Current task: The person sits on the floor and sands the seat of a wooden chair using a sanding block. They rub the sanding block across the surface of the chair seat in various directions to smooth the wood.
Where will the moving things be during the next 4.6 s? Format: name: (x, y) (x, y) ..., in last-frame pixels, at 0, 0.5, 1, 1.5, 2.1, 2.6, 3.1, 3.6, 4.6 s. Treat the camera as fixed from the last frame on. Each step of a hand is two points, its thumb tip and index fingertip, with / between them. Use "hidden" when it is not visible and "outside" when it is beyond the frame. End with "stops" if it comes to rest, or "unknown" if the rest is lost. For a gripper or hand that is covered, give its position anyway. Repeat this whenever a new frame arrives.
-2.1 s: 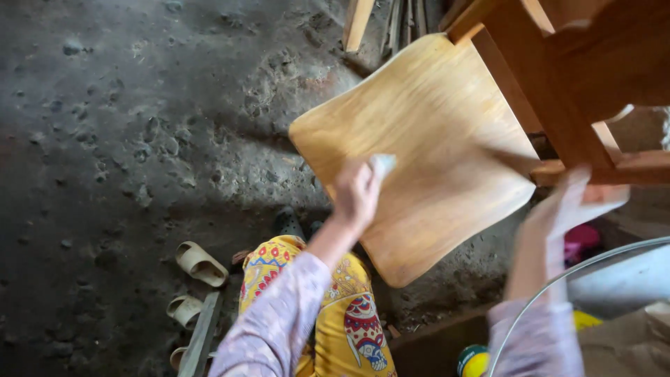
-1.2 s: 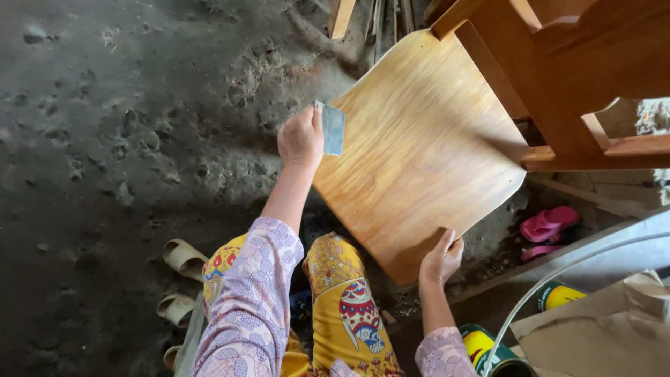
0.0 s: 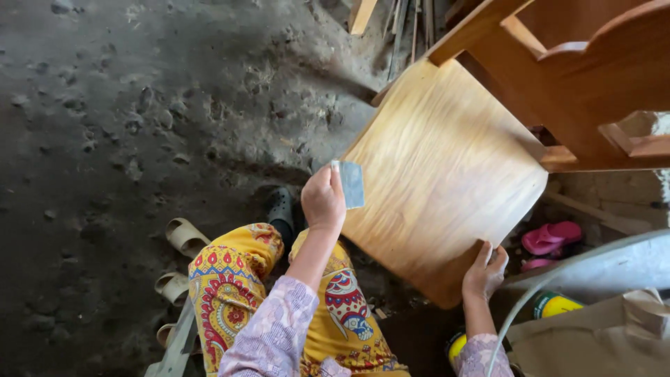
wooden chair: (461, 159) (463, 167) (463, 167) (468, 162) (465, 152) (464, 152) (465, 144) (466, 137) (457, 143)
gray sandpaper piece: (351, 184) (377, 192) (448, 228) (419, 246) (440, 176) (411, 230) (448, 164) (444, 156) (464, 118)
left hand: (333, 165)/(333, 174) (370, 185)/(371, 193) (404, 211)/(402, 203) (374, 174)/(375, 151) (373, 168)/(376, 145) (373, 165)/(375, 145) (371, 157)/(367, 132) (371, 151)/(360, 127) (373, 151)/(358, 130)
right hand: (489, 241)/(496, 244) (432, 235)/(422, 238) (442, 230)/(444, 233) (412, 259)/(422, 234) (431, 188)/(442, 170) (402, 244)/(413, 223) (436, 179)/(448, 162) (433, 169)/(447, 151) (452, 130)/(463, 112)

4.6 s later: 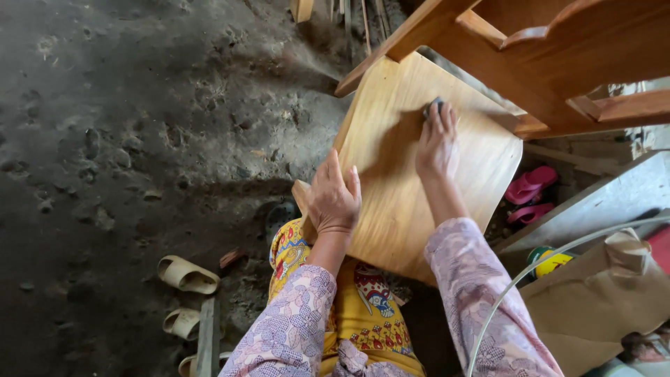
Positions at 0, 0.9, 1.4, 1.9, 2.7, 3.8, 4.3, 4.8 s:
gray sandpaper piece: (434, 110) (441, 116) (406, 199) (431, 111) (407, 187) (432, 181) (433, 193) (441, 178)
right hand: (424, 124)/(432, 104) (433, 126)/(439, 108) (395, 209)/(406, 184) (423, 123)/(430, 103) (400, 198)/(404, 176) (426, 192)/(428, 176) (426, 205)/(432, 186) (434, 188)/(442, 171)

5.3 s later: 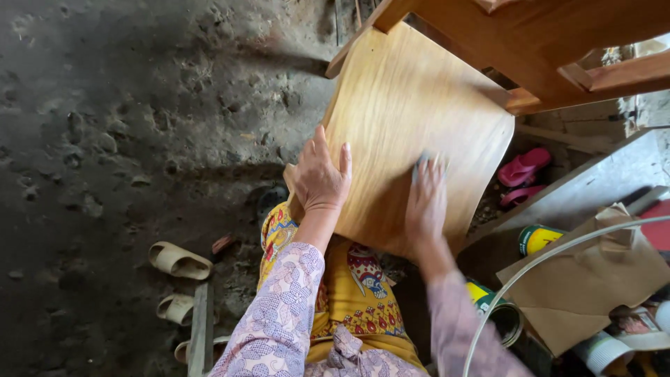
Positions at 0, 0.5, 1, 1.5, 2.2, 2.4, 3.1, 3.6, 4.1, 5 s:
wooden chair: (425, 123) (427, 113) (428, 118) (430, 116) (424, 121) (419, 120) (420, 122) (420, 121) (420, 121) (422, 138)
gray sandpaper piece: (423, 167) (438, 123) (422, 165) (440, 148) (382, 158) (414, 75) (369, 185) (416, 62) (383, 168) (386, 186)
left hand: (346, 147)/(320, 128) (347, 145)/(322, 125) (348, 147)/(322, 128) (350, 144)/(322, 125) (349, 148)/(320, 125) (351, 149)/(319, 124) (346, 150)/(318, 127) (350, 150)/(320, 125) (347, 152)/(319, 128) (333, 163)/(316, 141)
right hand: (414, 179)/(422, 159) (434, 135)/(439, 118) (413, 181)/(421, 160) (432, 158)/(440, 141) (376, 172)/(382, 151) (405, 92)/(411, 73) (365, 199)/(368, 176) (405, 80)/(421, 58) (380, 182)/(380, 161) (403, 188)/(397, 180)

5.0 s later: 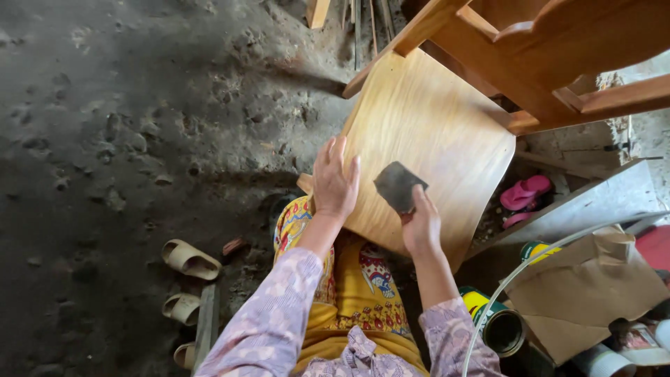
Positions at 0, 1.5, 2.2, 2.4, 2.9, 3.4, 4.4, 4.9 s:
gray sandpaper piece: (400, 186) (380, 154) (369, 185) (376, 191) (383, 202) (392, 219) (378, 164) (401, 114)
left hand: (357, 158)/(343, 138) (391, 173)/(394, 160) (365, 175)/(358, 165) (367, 186)/(360, 178) (380, 221)/(372, 202) (395, 231)/(399, 222) (380, 181)/(385, 164) (398, 135)/(406, 118)
right hand: (416, 188)/(411, 182) (455, 198)/(473, 185) (453, 198)/(470, 185) (447, 205)/(449, 196) (402, 203)/(399, 202) (387, 200)/(381, 197) (464, 179)/(483, 165) (464, 180)/(484, 165)

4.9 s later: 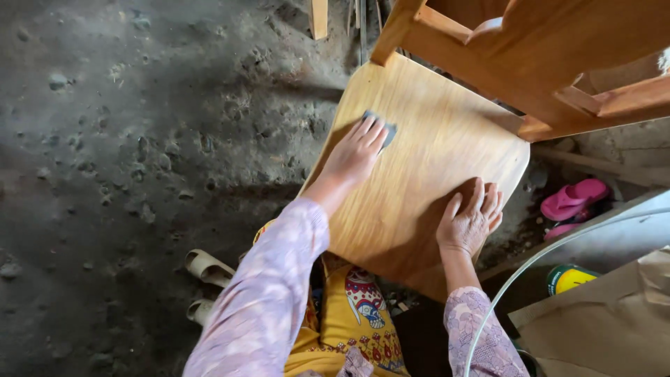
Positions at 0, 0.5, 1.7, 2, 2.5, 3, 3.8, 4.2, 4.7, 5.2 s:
gray sandpaper piece: (379, 129) (321, 208) (354, 131) (371, 90) (329, 225) (336, 229) (348, 235) (348, 234) (381, 183) (358, 242)
left hand: (378, 151)/(385, 133) (325, 226)/(331, 207) (346, 152)/(357, 132) (368, 111)/(377, 91) (341, 249)/(336, 226) (362, 215)/(350, 218) (376, 196)/(357, 196) (372, 195)/(377, 194) (408, 143)/(411, 142) (392, 211)/(391, 214)

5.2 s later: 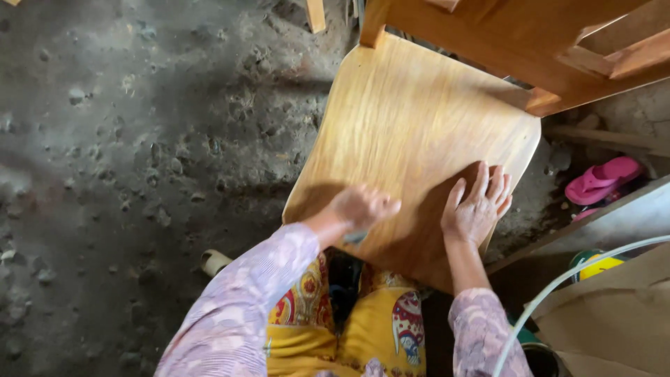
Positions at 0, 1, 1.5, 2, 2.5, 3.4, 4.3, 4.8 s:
wooden chair: (434, 136) (436, 145) (436, 145) (430, 149) (437, 140) (438, 138) (437, 133) (429, 140)
gray sandpaper piece: (355, 236) (390, 211) (349, 222) (359, 206) (339, 203) (345, 204) (365, 145) hidden
left hand: (389, 202)/(389, 205) (387, 165)/(383, 179) (324, 188)/(320, 200) (292, 202)/(288, 202) (293, 189)/(290, 182) (312, 189)/(298, 177) (297, 188)/(290, 171) (288, 190)/(283, 174)
right hand: (458, 185)/(481, 166) (430, 206)/(443, 195) (357, 221)/(367, 203) (365, 211)/(371, 196) (344, 194)/(351, 174) (356, 177)/(362, 173) (368, 101)/(369, 104) (330, 199)/(334, 205)

